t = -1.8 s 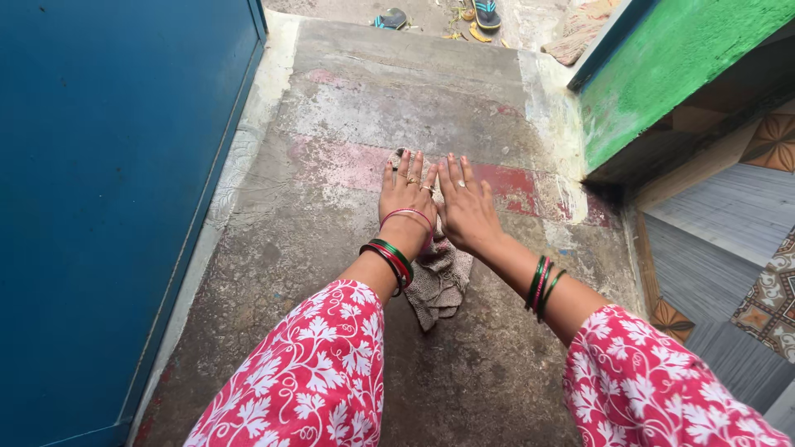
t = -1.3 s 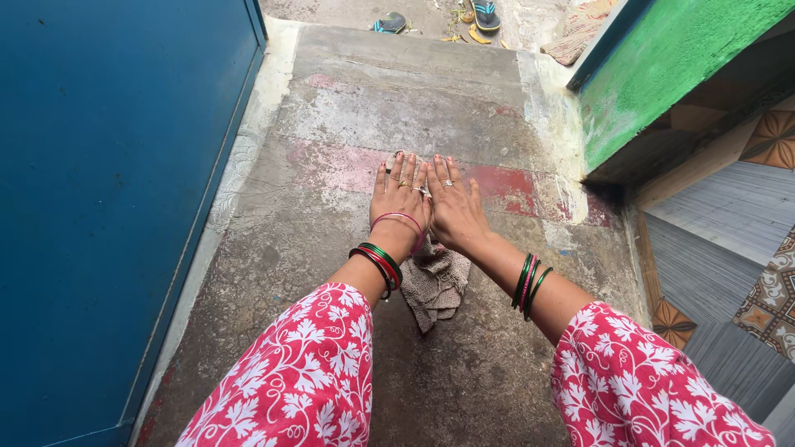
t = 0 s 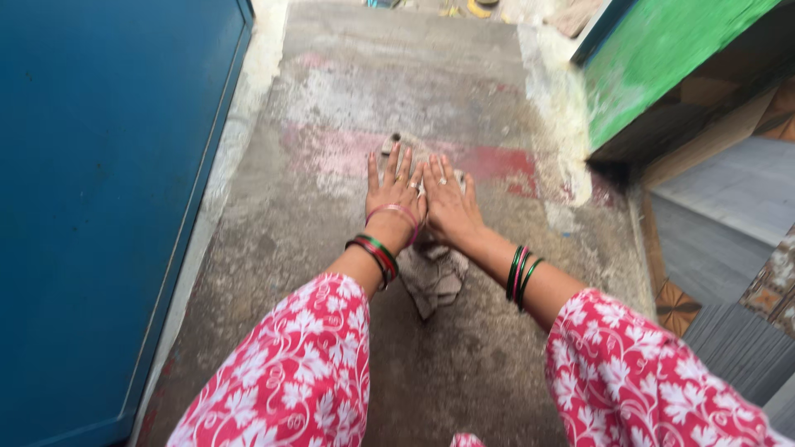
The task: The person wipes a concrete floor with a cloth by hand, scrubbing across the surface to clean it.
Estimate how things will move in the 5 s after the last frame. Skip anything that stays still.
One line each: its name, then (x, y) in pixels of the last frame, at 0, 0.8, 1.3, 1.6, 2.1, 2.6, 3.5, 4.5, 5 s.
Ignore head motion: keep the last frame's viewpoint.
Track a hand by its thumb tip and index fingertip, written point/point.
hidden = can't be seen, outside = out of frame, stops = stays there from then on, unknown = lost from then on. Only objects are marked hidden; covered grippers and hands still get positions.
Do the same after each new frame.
beige knitted cleaning cloth: (429, 228) (427, 228) (428, 221) (430, 210) (437, 210) (449, 170) (426, 232) (405, 184) (508, 187)
left hand: (421, 195)/(419, 161) (419, 199)/(419, 162) (418, 200)/(417, 169) (415, 206)/(408, 176) (408, 208)/(403, 188) (419, 154)/(420, 153) (360, 188)/(320, 173) (344, 184)/(313, 163) (336, 179)/(306, 157)
right hand: (423, 200)/(428, 162) (423, 202)/(427, 164) (426, 212)/(426, 188) (437, 237)/(432, 213) (444, 234)/(434, 213) (500, 73)/(497, 55) (407, 201)/(459, 205) (407, 168)/(408, 136) (509, 178)/(531, 159)

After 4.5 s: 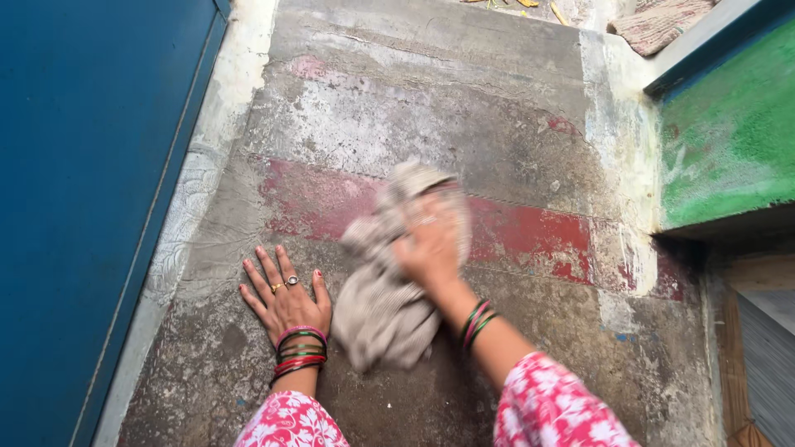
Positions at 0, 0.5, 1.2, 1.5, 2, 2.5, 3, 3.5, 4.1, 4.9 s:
beige knitted cleaning cloth: (397, 267) (525, 263) (439, 152) (521, 202) (407, 263) (385, 263) (485, 241) (379, 255) (505, 185) (584, 214)
left hand: (316, 273)/(273, 245) (306, 265)/(264, 235) (307, 262)/(274, 231) (306, 261)/(270, 230) (333, 258)/(319, 228) (339, 246)/(333, 214) (347, 236)/(317, 202) (337, 238)/(320, 208) (332, 226)/(305, 194) (334, 232)/(293, 202)
right hand: (401, 243)/(404, 203) (528, 253)/(557, 230) (446, 132)/(461, 97) (536, 191)/(553, 164) (402, 288)/(390, 254) (368, 285)/(354, 248) (488, 231)/(482, 196) (374, 262)/(363, 229) (493, 167)/(504, 137) (570, 171)/(588, 167)

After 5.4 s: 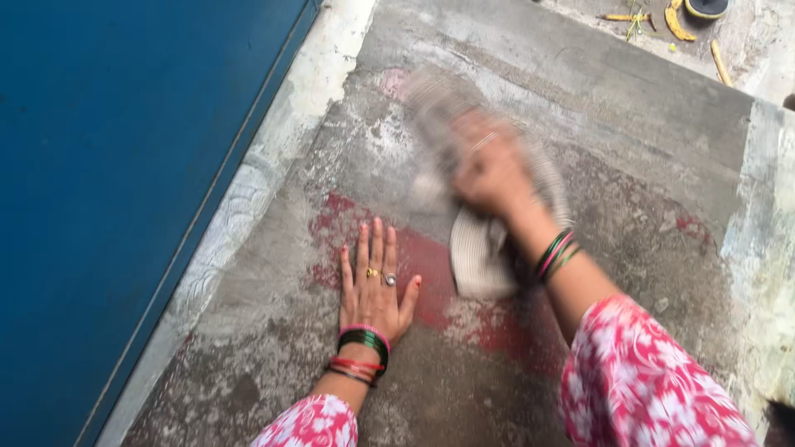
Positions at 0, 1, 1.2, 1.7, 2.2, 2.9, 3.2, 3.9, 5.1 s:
beige knitted cleaning cloth: (484, 186) (656, 145) (712, 224) (454, 131) (721, 203) (384, 184) (627, 282) (504, 416) outside
left hand: (416, 279)/(389, 229) (426, 275)/(400, 225) (424, 272)/(397, 224) (434, 280)/(404, 231) (439, 278)/(405, 233) (440, 304)/(410, 266) (400, 337)/(362, 297) (386, 438)/(329, 415) outside/(313, 430)
right hand: (450, 177)/(438, 148) (673, 97)/(694, 94) (714, 191)/(745, 186) (435, 111)/(448, 67) (760, 155)/(792, 160) (367, 216)/(357, 164) (589, 283)/(614, 244) (469, 414)/(470, 360) outside

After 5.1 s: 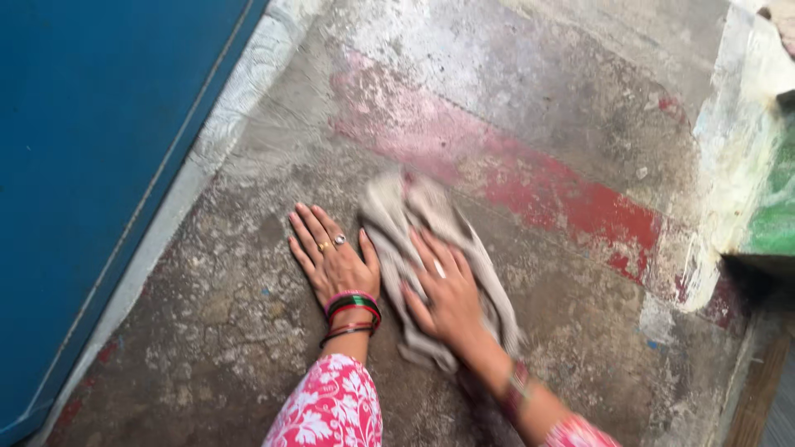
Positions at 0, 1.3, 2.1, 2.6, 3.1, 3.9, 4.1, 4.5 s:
beige knitted cleaning cloth: (435, 271) (298, 140) (570, 203) (476, 178) (507, 272) (746, 285) (755, 258) (762, 240)
left hand: (363, 230)/(311, 204) (369, 219)/(324, 188) (362, 205)/(304, 178) (369, 211)/(310, 184) (375, 209)/(314, 185) (502, 225)/(476, 174) (642, 269)/(633, 215) (654, 259)/(641, 207)
right hand: (409, 281)/(415, 247) (268, 177)/(246, 136) (557, 177)/(590, 158) (458, 160)/(493, 120) (476, 257)/(502, 232) (760, 241)/(794, 237) (774, 216)/outside (779, 197)/outside

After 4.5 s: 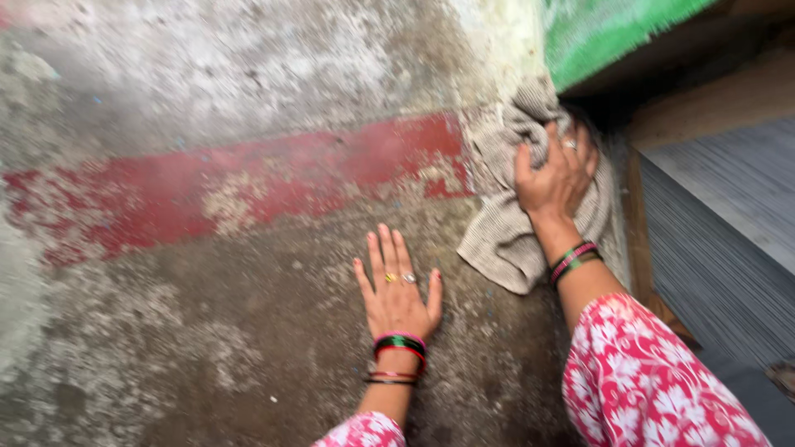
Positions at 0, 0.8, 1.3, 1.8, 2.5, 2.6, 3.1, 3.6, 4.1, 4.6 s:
beige knitted cleaning cloth: (537, 192) (566, 384) (564, 250) (560, 327) (477, 419) (491, 410) outside outside outside outside
left hand: (435, 270)/(393, 231) (433, 283)/(392, 244) (433, 291)/(400, 249) (426, 290)/(390, 248) (399, 353)/(351, 302) (392, 406)/(344, 354) outside/(233, 445) (248, 439)/(222, 400) outside outside
right hand: (523, 149)/(553, 126) (547, 350)/(582, 317) (549, 231)/(586, 196) (540, 287)/(574, 255) (452, 435)/(446, 395) (450, 403)/(453, 364) (295, 425)/(299, 386) (348, 407)/(351, 386) (248, 425)/(275, 394) (235, 436)/(246, 405)

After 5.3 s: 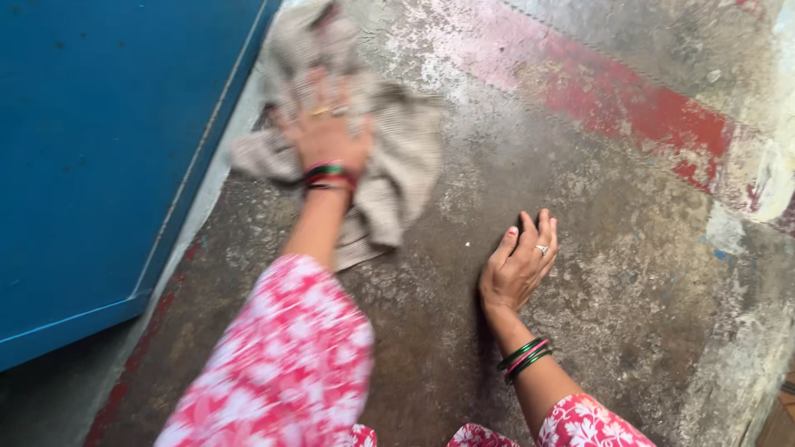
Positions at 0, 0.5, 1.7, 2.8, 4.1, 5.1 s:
beige knitted cleaning cloth: (342, 137) (282, 318) (276, 280) (431, 306) (460, 286) (528, 313)
left hand: (373, 122)/(347, 77) (290, 283)/(240, 260) (282, 251)/(237, 222) (469, 323)/(472, 279) (410, 325)/(380, 287) (422, 347)/(398, 303)
right hand: (513, 231)/(524, 214) (517, 228)/(531, 216) (525, 220)/(540, 211) (517, 245)/(533, 232) (501, 283)/(530, 267) (505, 304)/(548, 277)

